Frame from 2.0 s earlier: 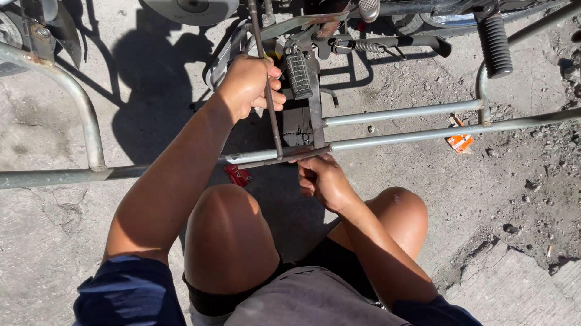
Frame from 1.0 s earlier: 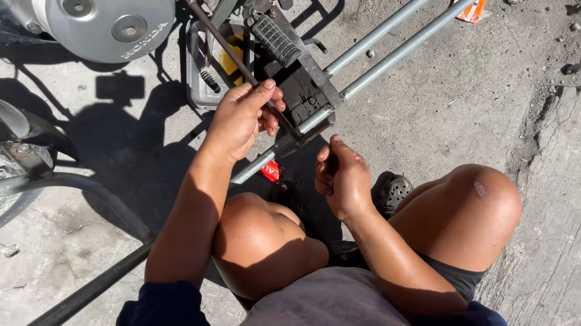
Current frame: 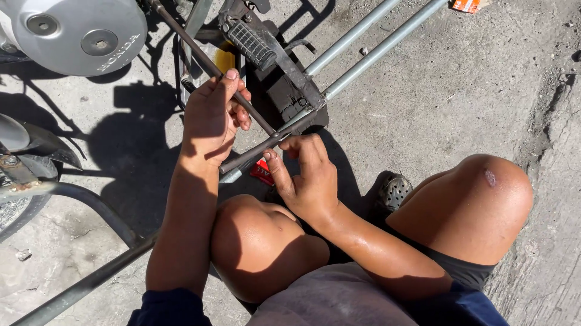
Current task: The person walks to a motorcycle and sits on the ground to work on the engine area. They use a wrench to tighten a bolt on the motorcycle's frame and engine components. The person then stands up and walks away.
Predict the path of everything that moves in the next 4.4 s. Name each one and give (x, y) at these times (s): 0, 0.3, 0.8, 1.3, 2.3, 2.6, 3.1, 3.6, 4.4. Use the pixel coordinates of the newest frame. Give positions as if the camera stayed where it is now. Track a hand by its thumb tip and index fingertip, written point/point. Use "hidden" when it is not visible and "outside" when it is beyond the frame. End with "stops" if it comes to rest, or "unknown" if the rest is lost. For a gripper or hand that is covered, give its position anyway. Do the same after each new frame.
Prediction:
T-handle socket wrench: (225, 80) (226, 78) (228, 75) (228, 77) (221, 74) (221, 74) (221, 74) (223, 90) (268, 157)
left hand: (235, 70)/(244, 87) (237, 66)/(246, 84) (234, 63)/(243, 79) (229, 60)/(240, 76) (222, 60)/(229, 74) (221, 62)/(227, 77) (220, 61)/(223, 76) (219, 77)/(231, 86) (275, 187)/(281, 199)
right hand: (275, 150)/(284, 151) (284, 131)/(283, 142) (276, 141)/(288, 135) (282, 148)/(299, 123) (270, 139)/(278, 140) (275, 146)/(285, 134) (272, 144)/(288, 123) (306, 117)/(301, 104) (253, 28)/(234, 36)

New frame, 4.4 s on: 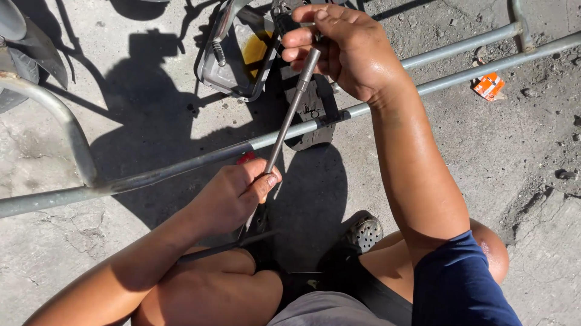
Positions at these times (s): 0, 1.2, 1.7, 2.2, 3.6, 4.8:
T-handle socket wrench: (279, 145) (258, 146) (257, 152) (253, 129) (244, 73) (251, 74)
left hand: (272, 178)/(273, 192) (258, 174)/(266, 183) (260, 170)/(269, 181) (258, 129)/(266, 142) (250, 71)/(259, 84) (267, 85)/(272, 103)
right hand: (317, 17)/(296, 17) (264, 15)/(237, 21) (261, 25)/(242, 33) (251, 22)/(239, 33) outside (266, 156)/(272, 158)

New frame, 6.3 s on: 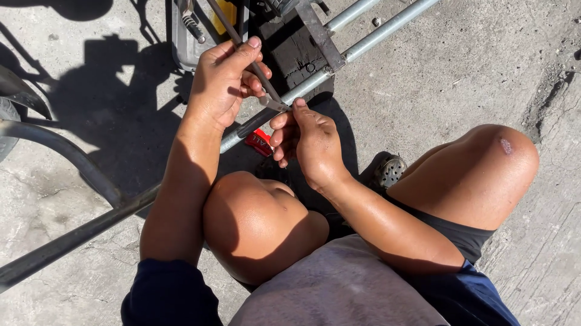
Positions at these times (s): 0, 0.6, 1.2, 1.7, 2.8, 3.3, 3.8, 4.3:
left hand: (258, 41)/(259, 60) (255, 43)/(255, 60) (247, 37)/(256, 55) (250, 33)/(259, 53) (246, 27)/(255, 44) (243, 23)/(253, 43) (243, 20)/(250, 39) (242, 20)/(249, 36)
right hand: (295, 101)/(277, 132) (270, 117)/(285, 95) (269, 124)/(285, 107) (286, 114)/(289, 113) (290, 111)/(271, 101) (282, 101)/(276, 118) (297, 95)/(274, 122) (295, 102)/(291, 129)

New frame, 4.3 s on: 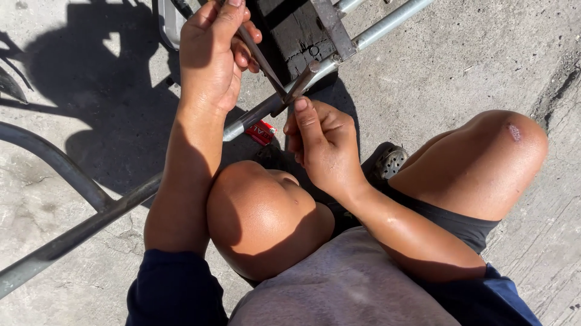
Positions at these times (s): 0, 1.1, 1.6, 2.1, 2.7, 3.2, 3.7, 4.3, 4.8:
T-handle socket wrench: (242, 32) (237, 23) (242, 20) (243, 17) (237, 20) (229, 13) (232, 13) (225, 11) (249, 15)
left hand: outside/(248, 19) outside/(235, 11) outside/(233, 8) outside/(236, 5) outside/(231, 1) outside (237, 31)/(252, 24) (232, 43)/(249, 27) (242, 9)/outside
right hand: (300, 101)/(296, 132) (271, 114)/(290, 100) (274, 103)/(289, 102) (291, 85)/(289, 117) (268, 100)/(293, 108) (269, 110)/(271, 82) (263, 81)/(270, 74) (267, 83)/(268, 79) (299, 109)/(296, 75)

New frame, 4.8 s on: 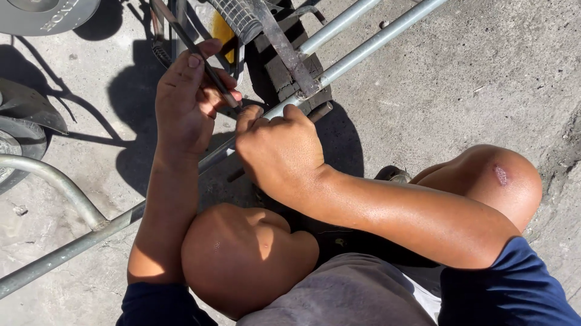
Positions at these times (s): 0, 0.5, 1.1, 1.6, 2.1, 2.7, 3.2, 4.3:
T-handle socket wrench: (204, 65) (196, 54) (192, 49) (188, 61) (185, 50) (184, 44) (185, 45) (198, 65)
left hand: (195, 62)/(218, 49) (175, 38)/(197, 21) (165, 30)/(190, 13) (189, 119)/(214, 97) (169, 97)/(221, 59) (184, 96)/(221, 55) (184, 93)/(222, 54) (201, 54)/(213, 44)
right hand: (260, 140)/(256, 111) (267, 105)/(258, 121) (241, 108)/(235, 92) (213, 102)/(233, 108) (214, 99)/(230, 108) (214, 94)/(223, 111) (216, 94)/(226, 111) (238, 117)/(240, 118)

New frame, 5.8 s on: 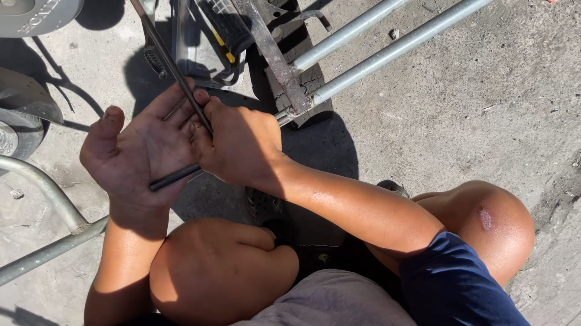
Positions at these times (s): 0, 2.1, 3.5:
T-handle socket wrench: (179, 77) (305, 150) (305, 150)
rectangular metal oil drain tray: (209, 41) (227, 101) outside
left hand: (112, 109)/(189, 80) outside outside
right hand: (199, 128)/(212, 121) (251, 114)/(254, 118) outside

